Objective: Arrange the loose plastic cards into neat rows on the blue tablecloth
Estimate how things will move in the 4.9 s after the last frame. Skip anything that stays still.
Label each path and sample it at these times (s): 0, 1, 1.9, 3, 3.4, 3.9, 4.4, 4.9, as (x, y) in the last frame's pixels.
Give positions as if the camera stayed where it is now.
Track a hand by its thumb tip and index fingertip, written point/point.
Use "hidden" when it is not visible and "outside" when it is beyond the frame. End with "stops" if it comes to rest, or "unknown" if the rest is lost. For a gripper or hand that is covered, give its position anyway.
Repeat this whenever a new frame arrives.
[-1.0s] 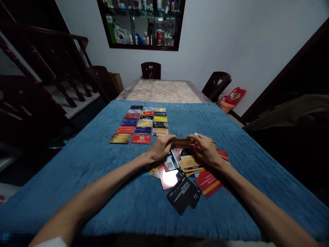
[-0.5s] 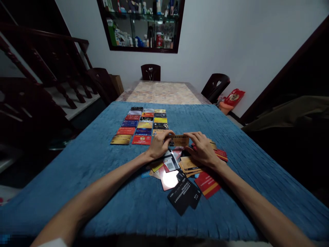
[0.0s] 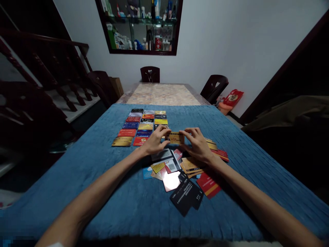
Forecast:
orange-gold plastic card: (174, 138) (162, 134) stops
silver card with black stripe: (161, 154) (161, 154) (161, 154) (161, 154) (159, 156) (157, 155) (158, 153) (160, 147)
left hand: (168, 140)/(172, 133) (155, 137)/(158, 132) (156, 138)/(159, 135) (158, 148)/(160, 147) (158, 164)/(159, 157) (157, 165)/(160, 157) (157, 156)/(158, 157) (155, 146)/(157, 148)
right hand: (181, 143)/(178, 131) (166, 138)/(165, 130) (166, 138)/(166, 135) (165, 141)/(163, 141) (166, 157)/(164, 151) (166, 162)/(163, 155) (170, 152)/(165, 151) (171, 146)/(166, 143)

